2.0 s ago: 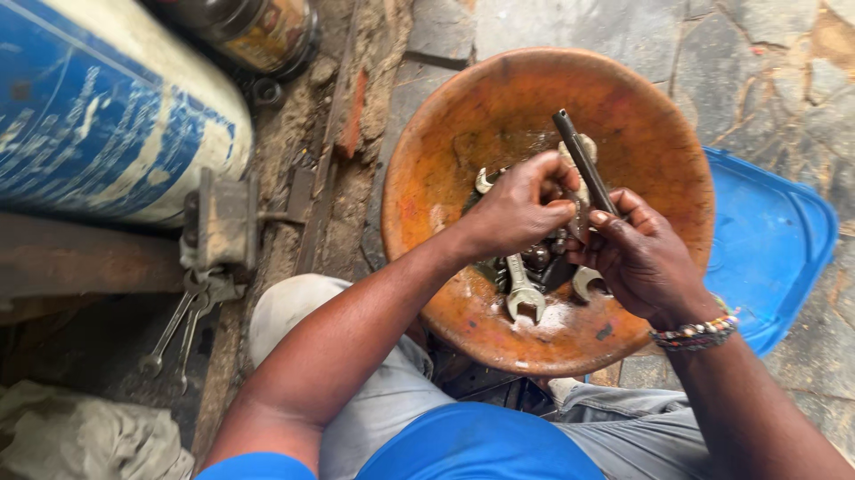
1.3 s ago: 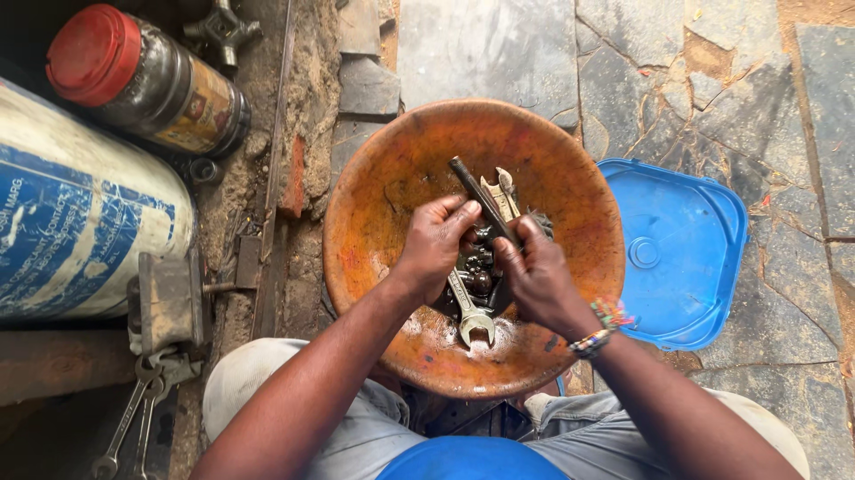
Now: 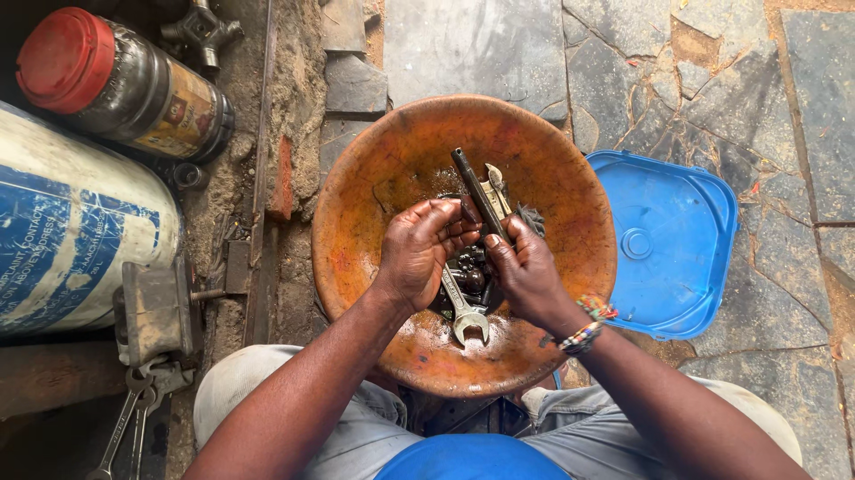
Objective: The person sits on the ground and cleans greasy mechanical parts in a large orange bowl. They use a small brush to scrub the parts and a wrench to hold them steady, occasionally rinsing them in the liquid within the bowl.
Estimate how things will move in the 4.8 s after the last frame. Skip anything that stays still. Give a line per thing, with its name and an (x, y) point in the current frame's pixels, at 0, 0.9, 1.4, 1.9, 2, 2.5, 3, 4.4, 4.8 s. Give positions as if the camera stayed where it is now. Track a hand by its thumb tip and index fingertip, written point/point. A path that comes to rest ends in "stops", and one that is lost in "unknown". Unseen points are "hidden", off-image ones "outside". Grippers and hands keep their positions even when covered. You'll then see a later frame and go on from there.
dark metal shaft: (481, 201) (472, 205) (460, 205) (470, 205) (468, 193) (463, 187) (471, 200) (458, 198) (454, 199)
left hand: (451, 205)/(462, 209) (471, 217)/(473, 206) (457, 197)/(471, 211) (461, 193)/(478, 205) (466, 195)/(486, 208) (471, 186)/(482, 200) (463, 178)/(472, 189) (459, 188)/(473, 200) (434, 179)/(453, 181)
right hand: (486, 237)/(483, 237) (476, 246)/(464, 247) (479, 235)/(469, 256) (490, 233)/(484, 263) (501, 226)/(493, 256) (486, 215)/(482, 245) (495, 241)/(495, 274) (485, 259)/(488, 247) (489, 261)/(474, 251)

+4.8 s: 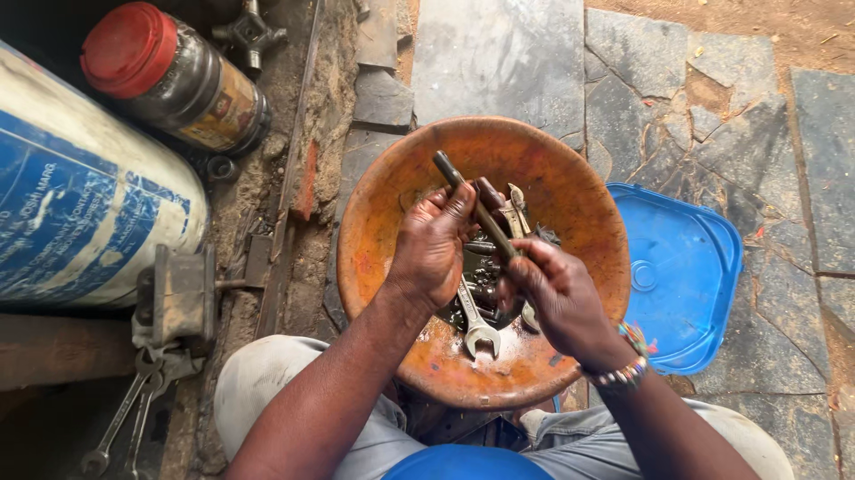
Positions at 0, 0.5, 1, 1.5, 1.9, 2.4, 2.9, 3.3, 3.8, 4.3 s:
dark metal shaft: (480, 212) (480, 231) (482, 210) (476, 210) (478, 223) (487, 235) (501, 223) (485, 234) (485, 205) (476, 231)
left hand: (463, 192)/(480, 195) (470, 202)/(482, 208) (490, 214)/(495, 212) (481, 210)/(503, 225) (475, 207)/(480, 216) (467, 207)/(481, 205) (471, 216)/(486, 220) (473, 201)/(485, 208) (496, 211)/(511, 219) (460, 202)/(473, 202)
right hand: (509, 273)/(494, 264) (497, 278)/(505, 251) (496, 275)/(503, 243) (520, 257)/(495, 269) (496, 278)/(507, 253) (533, 269)/(508, 283) (548, 235)/(530, 250) (507, 280)/(515, 258) (513, 268)/(510, 263) (508, 278)/(509, 266)

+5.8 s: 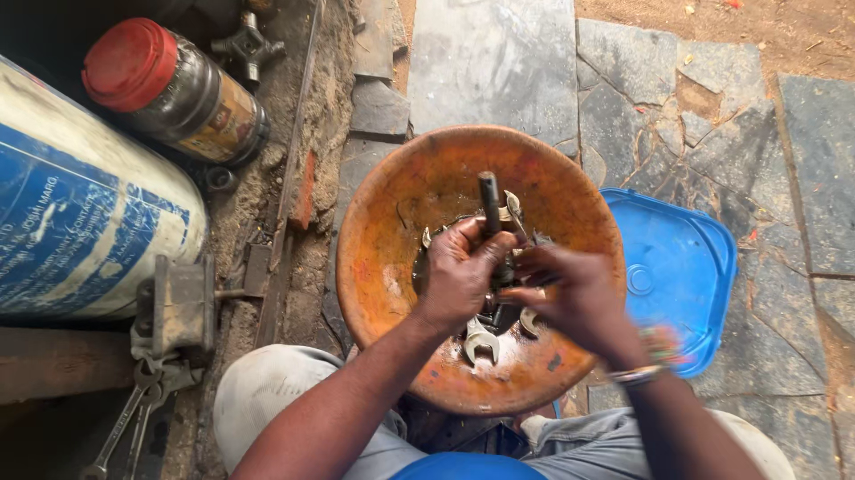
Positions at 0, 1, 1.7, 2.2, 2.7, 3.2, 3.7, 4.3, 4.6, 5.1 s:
dark metal shaft: (494, 233) (521, 263) (520, 261) (535, 266) (545, 271) (536, 277) (526, 273) (534, 267) (525, 268) (509, 249)
left hand: (508, 239)/(515, 237) (532, 283)/(531, 283) (520, 280)/(516, 268) (514, 283)/(513, 273) (515, 287)/(516, 273) (523, 284)/(517, 270) (520, 280)/(523, 266) (522, 283)/(520, 269) (525, 286)/(525, 272) (515, 280)/(511, 269)
right hand: (507, 298)/(514, 269) (515, 255)/(539, 267) (534, 225)/(554, 258) (561, 233)/(569, 256) (582, 230)/(588, 263) (559, 244)/(568, 273) (547, 239)/(554, 263) (557, 245)/(569, 269) (531, 251)/(536, 270) (520, 243)/(525, 265)

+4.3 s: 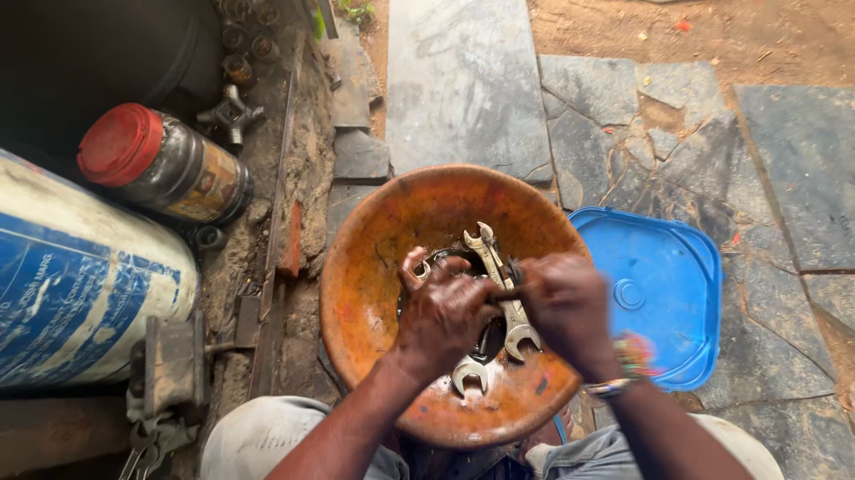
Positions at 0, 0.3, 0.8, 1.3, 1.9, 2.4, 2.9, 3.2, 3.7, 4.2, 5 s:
dark metal shaft: (508, 295) (500, 296) (484, 279) (505, 289) (510, 287) (486, 294) (479, 285) (497, 293) (479, 287) (482, 294) (501, 289)
left hand: (498, 310)/(494, 297) (501, 314)/(501, 300) (492, 309)/(487, 298) (495, 304)/(487, 288) (496, 312)/(488, 301) (496, 314)/(492, 311) (485, 313)/(479, 302) (486, 306)/(474, 303) stops
right hand: (526, 271)/(541, 293) (503, 279)/(512, 297) (494, 272)/(501, 293) (525, 256)/(542, 284) (531, 241)/(532, 254) (492, 269)/(506, 286) (476, 274)/(494, 295) (516, 248)/(534, 283) (477, 298)/(486, 288) (488, 269)/(504, 288) (522, 246)/(528, 285)

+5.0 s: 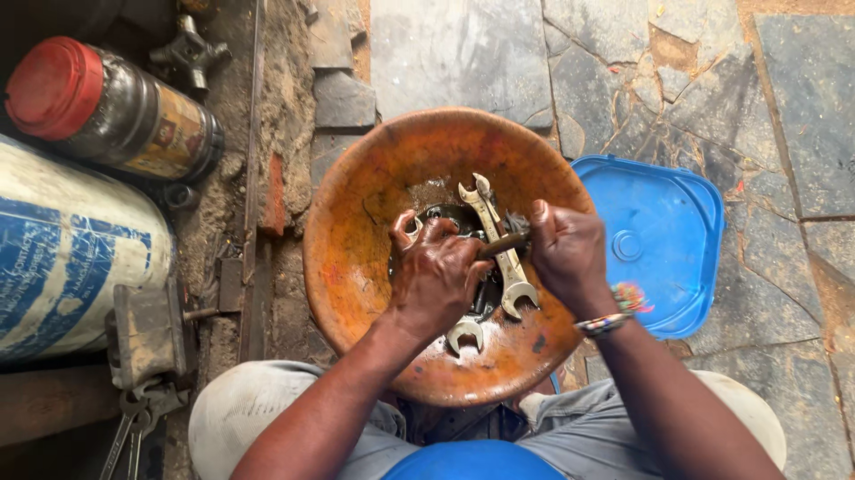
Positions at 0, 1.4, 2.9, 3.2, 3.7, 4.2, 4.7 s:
dark metal shaft: (505, 244) (511, 232) (440, 196) (447, 233) (454, 226) (446, 230) (436, 190)
left hand: (485, 260)/(476, 255) (490, 256)/(482, 248) (448, 196)/(459, 202) (422, 187)/(438, 195) (464, 223)/(474, 227) (434, 205)/(451, 207) (452, 208)/(475, 214)
right hand: (531, 198)/(533, 241) (546, 188)/(554, 220) (456, 251)/(465, 223) (481, 262)/(460, 281) (460, 281)/(458, 277) (474, 267)/(461, 282) (480, 226)/(466, 252)

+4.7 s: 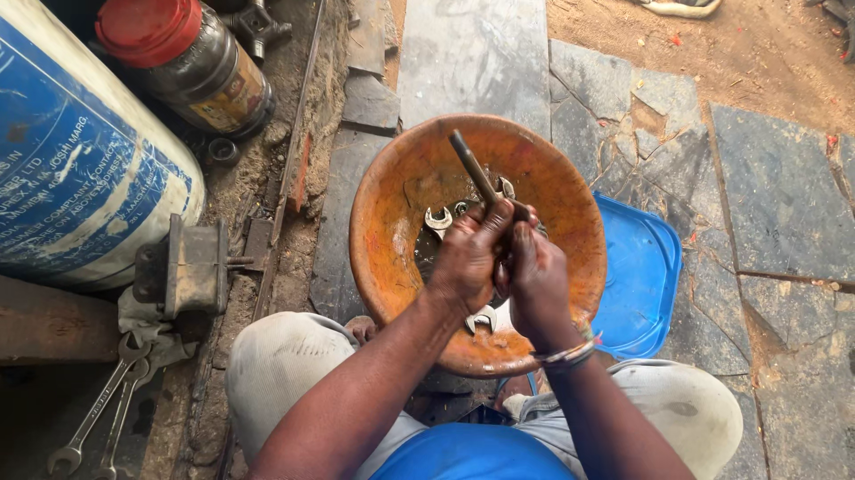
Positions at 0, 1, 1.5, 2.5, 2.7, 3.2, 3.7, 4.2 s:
dark metal shaft: (485, 187) (460, 201) (457, 198) (460, 189) (466, 189) (456, 181) (457, 185) (462, 192)
left hand: (499, 203)/(517, 210) (482, 206)/(488, 209) (487, 205)/(487, 204) (497, 209)/(499, 209) (505, 210)/(508, 207) (490, 203)/(495, 201) (493, 207)/(495, 203) (497, 215)/(501, 210)
right hand: (519, 222)/(501, 245) (498, 237)/(505, 229) (504, 232)/(508, 225) (517, 223)/(500, 235) (516, 239)/(518, 231) (502, 240)/(507, 235) (502, 240)/(511, 230) (504, 247)/(513, 238)

